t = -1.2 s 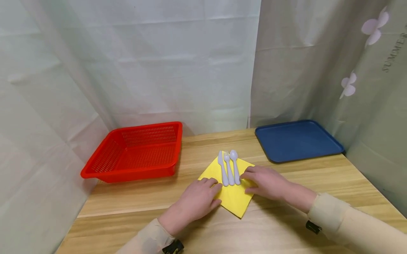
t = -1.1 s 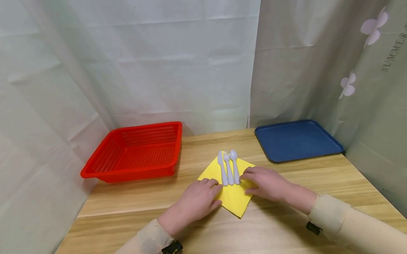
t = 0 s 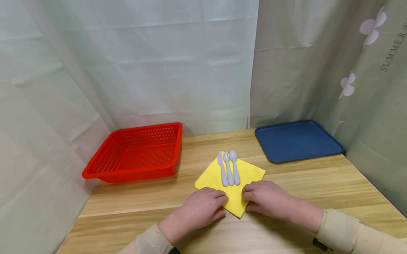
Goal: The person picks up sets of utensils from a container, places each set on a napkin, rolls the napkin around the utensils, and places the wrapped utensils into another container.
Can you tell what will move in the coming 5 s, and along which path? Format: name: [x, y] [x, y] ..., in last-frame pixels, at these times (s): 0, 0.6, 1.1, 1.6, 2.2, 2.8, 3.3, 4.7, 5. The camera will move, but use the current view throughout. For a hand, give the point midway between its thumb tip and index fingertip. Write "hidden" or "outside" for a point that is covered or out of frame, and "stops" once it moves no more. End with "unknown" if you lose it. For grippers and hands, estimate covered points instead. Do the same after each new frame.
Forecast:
yellow napkin: [231, 183] [231, 183] [231, 182] [231, 178] [230, 176] stops
left hand: [219, 208] [220, 208] [220, 209] [221, 205] [219, 191] [217, 178] [216, 175] stops
right hand: [240, 207] [239, 207] [237, 203] [237, 194] [240, 197] [241, 184] [242, 180] [230, 178] [230, 180]

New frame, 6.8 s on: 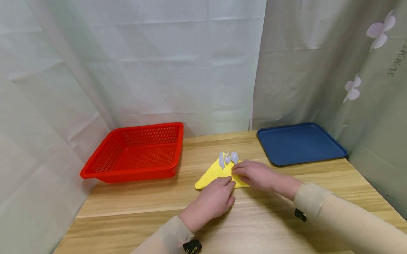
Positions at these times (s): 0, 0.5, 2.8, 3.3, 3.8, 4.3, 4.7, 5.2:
right hand: [230, 177] [230, 173] [250, 177] [249, 178] [249, 178] [250, 179] [253, 178] [252, 182]

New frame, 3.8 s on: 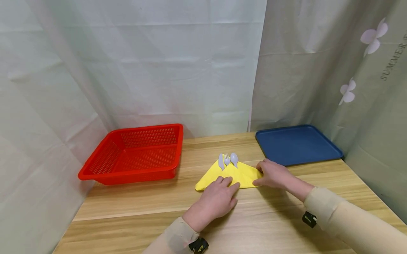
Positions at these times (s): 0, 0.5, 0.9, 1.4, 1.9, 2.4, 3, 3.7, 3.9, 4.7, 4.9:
yellow napkin: [232, 175] [232, 175] [232, 175] [233, 175] [232, 175] [230, 174] [228, 174] [226, 174] stops
right hand: [249, 179] [250, 179] [253, 179] [251, 183] [251, 183] [248, 179] [240, 177] [234, 177] [232, 177] [227, 181] [229, 181]

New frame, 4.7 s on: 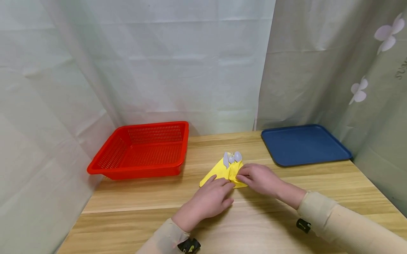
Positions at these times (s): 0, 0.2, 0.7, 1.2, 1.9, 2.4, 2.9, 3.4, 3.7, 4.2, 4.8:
right hand: [231, 180] [234, 179] [233, 180] [233, 178] [233, 175] [235, 174] [234, 180] [236, 187] [236, 190] [235, 191] [233, 192]

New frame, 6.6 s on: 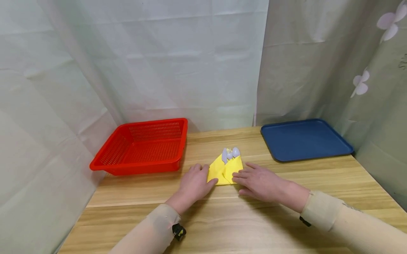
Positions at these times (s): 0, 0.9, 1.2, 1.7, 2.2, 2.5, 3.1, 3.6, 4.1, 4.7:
yellow napkin: [225, 170] [224, 171] [224, 170] [225, 170] [225, 170] [227, 168] [229, 168] [231, 167] stops
left hand: [205, 175] [205, 177] [206, 176] [206, 173] [209, 176] [212, 171] [215, 172] [218, 172] [221, 171] [224, 173]

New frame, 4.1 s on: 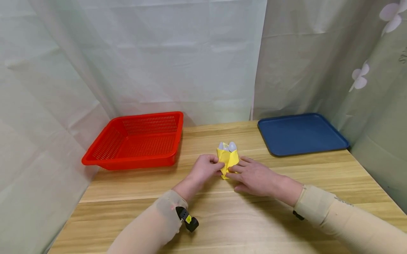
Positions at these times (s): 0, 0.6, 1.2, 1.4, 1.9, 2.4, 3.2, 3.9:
left hand: [217, 166] [220, 168] [222, 168] [223, 169] [226, 178] [228, 179] [224, 181] [223, 183]
right hand: [224, 183] [228, 182] [234, 182] [235, 182] [240, 186] [242, 177] [237, 181] [238, 164]

